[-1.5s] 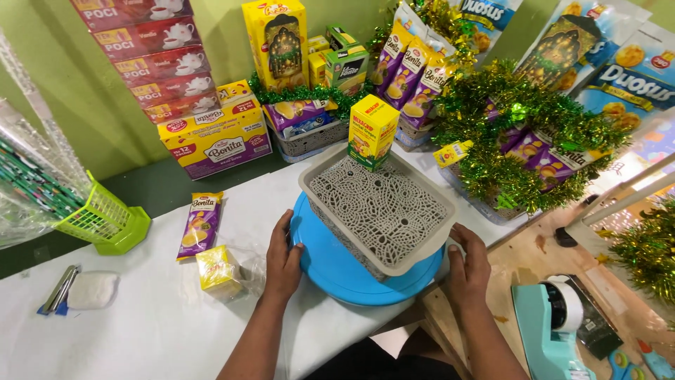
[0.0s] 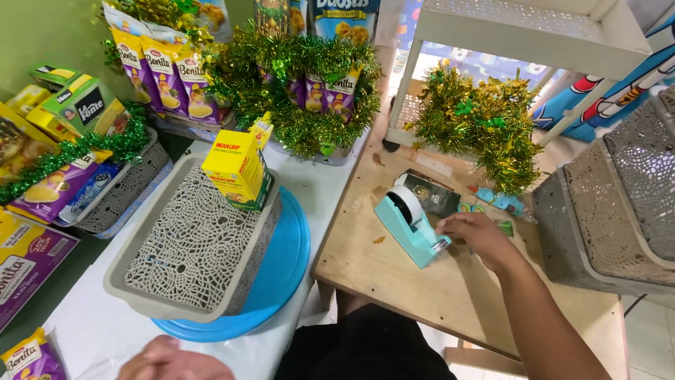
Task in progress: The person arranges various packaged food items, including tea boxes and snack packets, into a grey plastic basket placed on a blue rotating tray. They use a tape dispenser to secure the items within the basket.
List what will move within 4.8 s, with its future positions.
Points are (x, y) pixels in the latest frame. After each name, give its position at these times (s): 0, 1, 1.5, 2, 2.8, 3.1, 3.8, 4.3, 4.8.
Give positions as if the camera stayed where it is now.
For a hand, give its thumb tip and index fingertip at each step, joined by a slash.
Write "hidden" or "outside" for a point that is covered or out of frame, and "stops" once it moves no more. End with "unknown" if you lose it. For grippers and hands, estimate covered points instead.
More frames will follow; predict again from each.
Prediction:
strip of clear tape: hidden (440, 247) (448, 251) (447, 252) (454, 255) (432, 249) (315, 244) (298, 209) (280, 201)
left hand: (165, 362)/(172, 357) (430, 259)/(425, 242) (431, 260)/(425, 242) (431, 261)/(425, 243) (424, 261)/(420, 241) (425, 256)/(421, 237) (304, 236)/(304, 245) (253, 192)/(178, 179) (249, 186)/(218, 179)
right hand: (442, 225)/(439, 230) (431, 234)/(437, 240) (447, 250)/(457, 259) (445, 257)/(454, 264) (463, 258)/(468, 268) (442, 260)/(451, 262) (325, 255)/(316, 226) (303, 195)/(302, 200) (282, 189)/(281, 194)

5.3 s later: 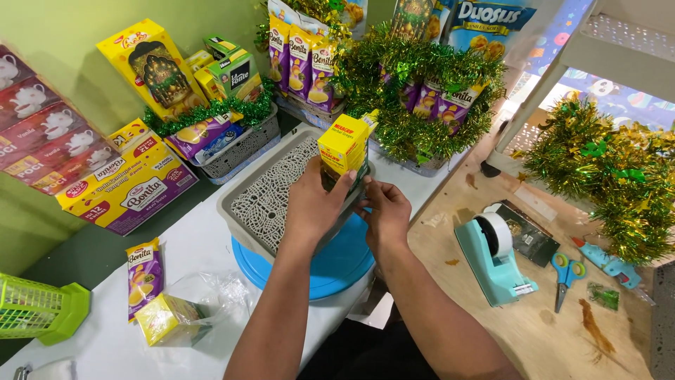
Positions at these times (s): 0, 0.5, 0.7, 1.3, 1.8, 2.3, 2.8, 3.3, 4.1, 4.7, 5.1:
left hand: (351, 169)/(326, 157) (352, 171)/(328, 160) (351, 173)/(328, 160) (348, 174)/(327, 161) (348, 174)/(326, 162) (350, 173)/(328, 162) (351, 175)/(328, 163) (352, 175)/(330, 162) (351, 176)/(327, 159) (324, 308)/(287, 222) (253, 298)/(230, 248)
right hand: (366, 177)/(366, 186) (362, 176)/(368, 182) (361, 176)/(368, 181) (375, 177)/(372, 194) (366, 175)/(359, 191) (366, 174)/(365, 192) (358, 184)/(366, 189) (350, 195)/(362, 177) (350, 195)/(373, 168) (359, 296)/(349, 212) (359, 285)/(364, 231)

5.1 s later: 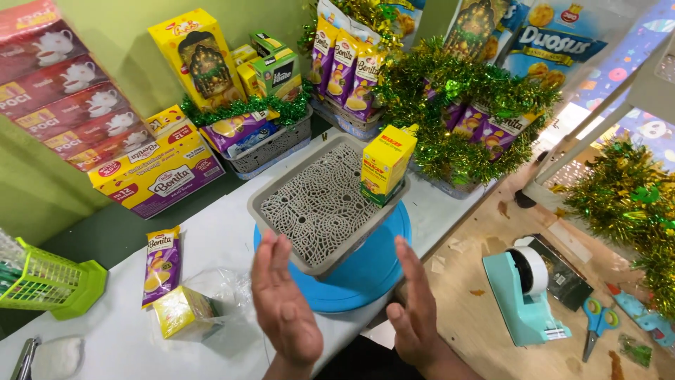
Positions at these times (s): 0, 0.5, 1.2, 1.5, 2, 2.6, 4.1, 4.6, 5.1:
grey lace-pattern plastic basket: (325, 203) (318, 207) (317, 217) (321, 219) (332, 217) (324, 217) (333, 198) (324, 205) (325, 214)
yellow Mixagrip box: (386, 165) (382, 155) (302, 139) (285, 150) (280, 190) (276, 164) (391, 169) (362, 139) (277, 152)
left hand: (285, 308)/(264, 251) (278, 303)/(286, 289) (280, 306)/(281, 287) (279, 306)/(281, 288) (278, 307)/(279, 290) (277, 307)/(278, 288) (285, 310)/(287, 280) stops
right hand: (392, 307)/(399, 250) (372, 312)/(366, 284) (384, 285)/(385, 257) (390, 279)/(393, 253) (395, 234)/(395, 210) (399, 258)/(399, 238) (375, 328)/(364, 308) (400, 278)/(406, 246) (390, 295)/(385, 271)

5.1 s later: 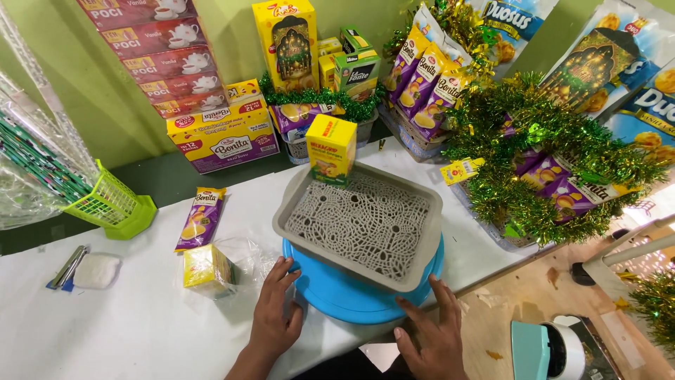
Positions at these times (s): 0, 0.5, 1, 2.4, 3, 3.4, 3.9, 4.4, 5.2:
yellow Mixagrip box: (331, 151) (307, 186) (324, 155) (407, 154) (331, 151) (315, 166) stops
clear plastic wrap: (246, 264) (246, 264) (246, 264) (246, 264) (246, 264) (246, 264) (246, 264) (246, 264) (227, 285)
left hand: (291, 302)/(298, 273) (294, 302)/(300, 275) (293, 301)/(300, 274) (292, 301)/(300, 276) (292, 301)/(301, 276) (291, 302)/(302, 282) (278, 304)/(288, 289) (195, 311)/(189, 295) (179, 264)/(192, 247)
right hand: (399, 326)/(401, 300) (409, 314)/(423, 278) (401, 326)/(405, 296) (381, 349)/(376, 321) (400, 327)/(400, 304) (408, 321)/(413, 292) (413, 314)/(417, 291) (395, 332)/(396, 321) (216, 290)/(222, 252)

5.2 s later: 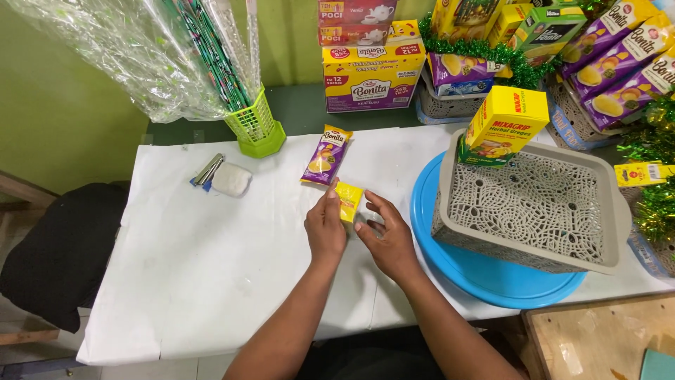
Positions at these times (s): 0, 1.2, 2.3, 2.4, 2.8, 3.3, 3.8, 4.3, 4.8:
yellow Mixagrip box: (347, 203) (353, 217) (347, 225) stops
clear plastic wrap: (351, 225) (362, 245) (353, 256) (354, 257) (358, 257) (355, 258) (354, 260) (354, 258) (348, 245)
left hand: (332, 193)/(336, 180) (357, 224)/(351, 221) (339, 215)/(335, 220) (345, 220)/(343, 217) (354, 218)/(355, 221) (359, 217)/(360, 210) (353, 205)/(358, 206) (335, 238)/(329, 233) (318, 214)/(318, 220)
right hand: (358, 226)/(366, 193) (367, 224)/(373, 215) (364, 231)/(368, 217) (365, 229)/(369, 231) (370, 220)/(369, 227) (367, 219)/(362, 207) (372, 211)/(367, 215) (374, 226)/(382, 214) (336, 251)/(367, 216)

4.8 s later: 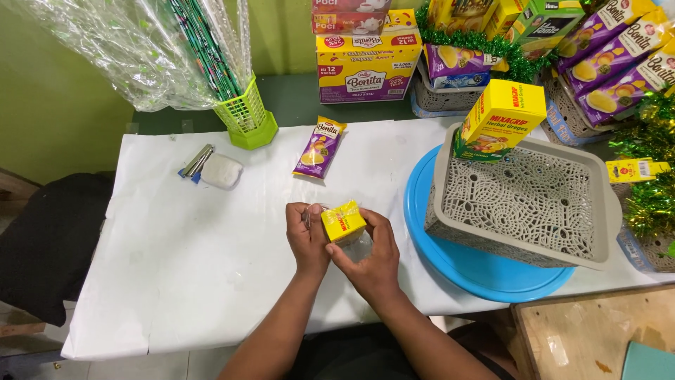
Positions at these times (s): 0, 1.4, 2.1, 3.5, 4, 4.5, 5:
grey lace-pattern plastic basket: (523, 198) (523, 198) (523, 198) (523, 198) (519, 209) (514, 208) (513, 208)
yellow Mixagrip box: (344, 224) (426, 242) (444, 261) (627, 172) (579, 149) (564, 140) (559, 139)
clear plastic wrap: (343, 241) (294, 213) (283, 205) (254, 263) stops
left hand: (312, 209)/(312, 215) (244, 193)/(235, 207) (279, 230)/(279, 220) (442, 232)/(438, 174) (474, 243)/(501, 234) (472, 227)/(491, 231) (473, 231)/(490, 230)
right hand: (330, 247)/(362, 212) (463, 290)/(488, 229) (479, 302)/(497, 250) (641, 172)/outside (558, 147)/(619, 120) (568, 145)/(615, 113) (566, 153)/(613, 109)

